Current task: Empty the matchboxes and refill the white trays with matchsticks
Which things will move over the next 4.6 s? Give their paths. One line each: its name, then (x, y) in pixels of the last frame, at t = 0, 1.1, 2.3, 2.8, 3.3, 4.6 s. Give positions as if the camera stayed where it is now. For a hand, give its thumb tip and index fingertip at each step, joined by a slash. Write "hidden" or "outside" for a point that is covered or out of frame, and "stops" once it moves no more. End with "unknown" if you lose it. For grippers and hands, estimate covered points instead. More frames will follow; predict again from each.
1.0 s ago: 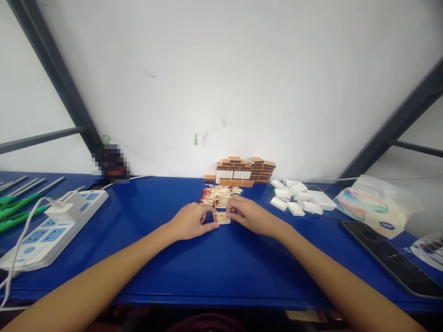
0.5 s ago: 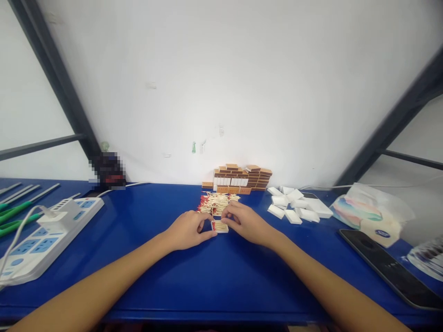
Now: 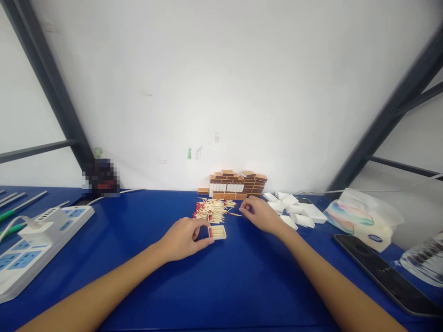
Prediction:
right hand: (242, 208)/(242, 212) (218, 231)/(220, 234) (230, 215)/(231, 219) (235, 210)/(232, 209) (237, 212)/(238, 214) (223, 222)/(224, 224)

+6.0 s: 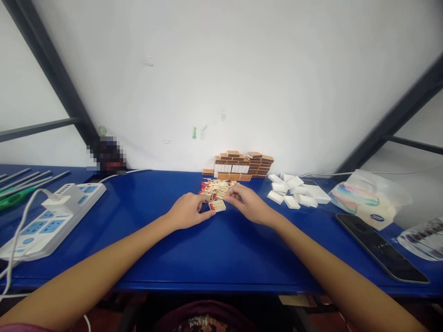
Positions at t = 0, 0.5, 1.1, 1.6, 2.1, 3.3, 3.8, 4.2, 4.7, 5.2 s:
white tray filled with matches: (217, 206) (220, 210) (218, 210) (219, 211) (220, 210) (224, 213) (223, 213) (223, 213) (225, 212) (226, 200)
brown matchbox sleeve: (255, 154) (255, 154) (255, 154) (255, 154) (255, 154) (255, 154) (248, 156) (217, 195) (208, 190) (210, 197)
red-tipped matchstick: hidden (227, 232) (226, 233) (226, 214) hidden hidden hidden hidden hidden hidden
left hand: (215, 213)/(211, 207) (217, 216)/(214, 208) (216, 215)/(212, 208) (216, 217)/(213, 209) (216, 215)/(214, 206) (221, 220)/(219, 208) (214, 203)/(212, 190) (217, 204)/(213, 192) (206, 198)/(206, 188) (207, 206)/(209, 190)
right hand: (225, 198)/(227, 202) (224, 203)/(226, 206) (226, 239)/(228, 237) (220, 209)/(219, 208) (222, 200)/(224, 203) unknown

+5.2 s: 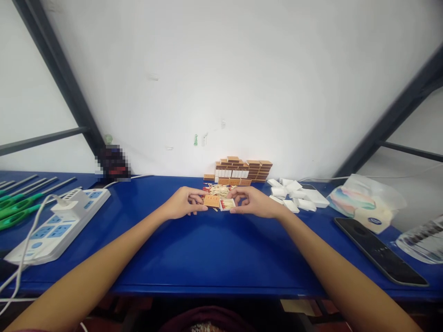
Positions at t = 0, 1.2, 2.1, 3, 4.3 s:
white tray filled with matches: (228, 204) (226, 190) hidden hidden hidden
brown matchbox sleeve: (212, 201) (212, 192) (215, 191) (208, 178) (200, 175)
left hand: (209, 210)/(211, 194) (209, 196)/(211, 186) (215, 197)/(214, 185) (207, 184)/(205, 173) (196, 178)/(195, 173)
right hand: (231, 212)/(230, 201) (227, 195)/(225, 186) (218, 195)/(219, 179) (218, 196)/(221, 177) (224, 201)/(221, 195)

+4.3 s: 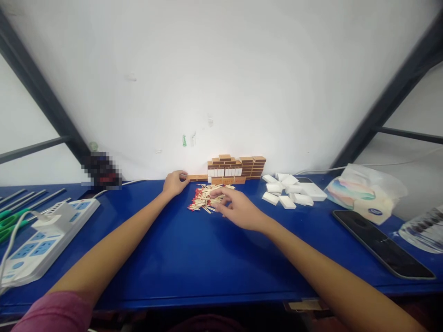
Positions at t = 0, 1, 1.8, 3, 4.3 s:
left hand: (188, 180)/(188, 175) (188, 202)/(189, 202) (214, 237)/(208, 218) (208, 227)/(209, 215) (207, 226)/(205, 218)

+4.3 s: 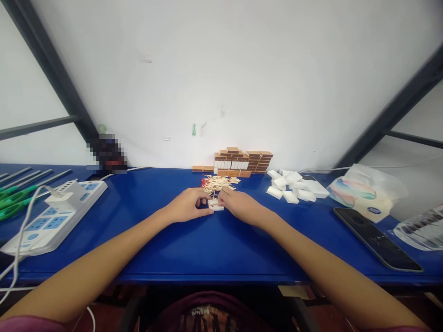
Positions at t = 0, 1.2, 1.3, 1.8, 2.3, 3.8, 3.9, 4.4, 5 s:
white matchbox tray: (216, 206) (215, 206) (215, 205) (216, 204) (216, 207) (213, 215) (212, 215) (213, 208) (216, 211)
left hand: (214, 213)/(211, 206) (215, 213)/(212, 207) (215, 213)/(211, 208) (211, 209)/(211, 204) (211, 214)/(214, 204) (206, 222)/(206, 214) (206, 222)/(206, 214) (210, 215)/(207, 209) (214, 218)/(210, 211)
right hand: (222, 203)/(222, 206) (214, 205)/(216, 206) (213, 206)/(216, 207) (224, 195)/(224, 197) (224, 200)/(223, 200) (213, 200)/(219, 201) (213, 200)/(218, 201) (224, 199)/(227, 202) (218, 209)/(219, 210)

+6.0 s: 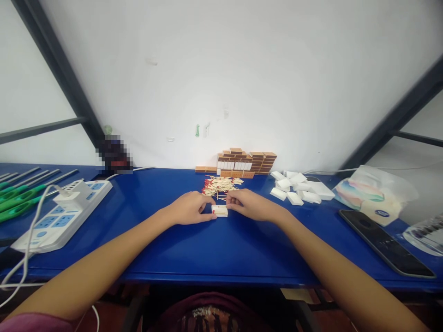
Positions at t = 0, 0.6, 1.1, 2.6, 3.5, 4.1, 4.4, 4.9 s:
right hand: (229, 205)/(231, 209) (230, 195)/(233, 198) (229, 198)/(231, 200) (230, 185)/(227, 192) (229, 187)/(229, 195) (252, 228)/(262, 236) (240, 209)/(242, 210) (238, 194)/(242, 196)

